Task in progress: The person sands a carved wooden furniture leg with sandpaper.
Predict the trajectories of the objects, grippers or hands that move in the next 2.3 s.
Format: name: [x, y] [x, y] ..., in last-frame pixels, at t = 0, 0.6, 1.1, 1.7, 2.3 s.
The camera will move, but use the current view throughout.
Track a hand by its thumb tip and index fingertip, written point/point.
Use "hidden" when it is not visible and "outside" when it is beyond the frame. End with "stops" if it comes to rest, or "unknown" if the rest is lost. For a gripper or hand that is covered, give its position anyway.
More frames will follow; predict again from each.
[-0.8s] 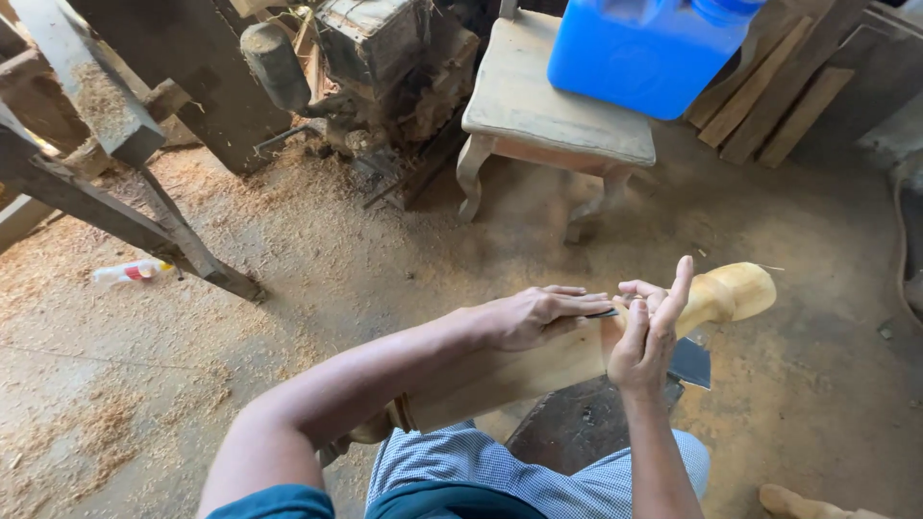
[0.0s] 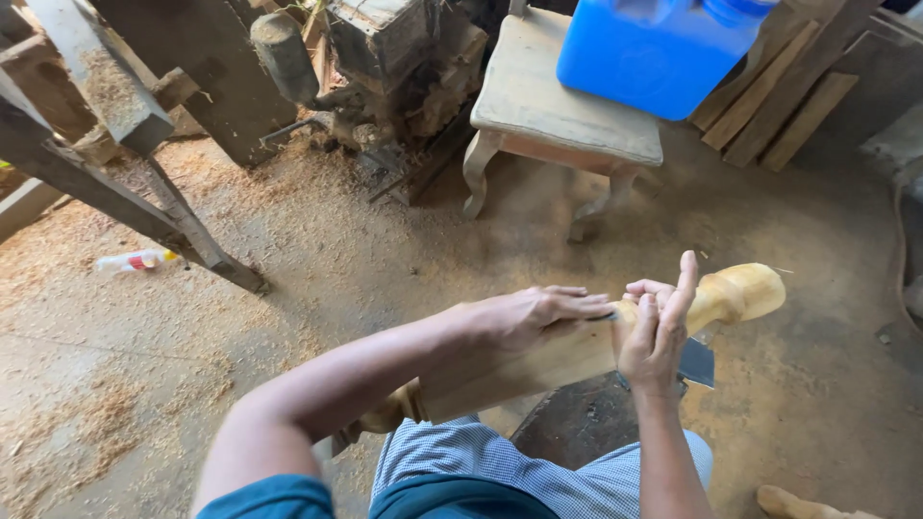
piece of sandpaper: [597, 314] [574, 312] [433, 354] [463, 350] [529, 323]
left hand: [582, 328]/[612, 307] [570, 324]/[596, 305] [416, 387]/[445, 355] [456, 373]/[480, 341] [517, 337]/[546, 313]
right hand: [653, 296]/[695, 253] [650, 295]/[688, 253] [647, 291]/[686, 251] [643, 292]/[679, 252] [643, 285]/[674, 246]

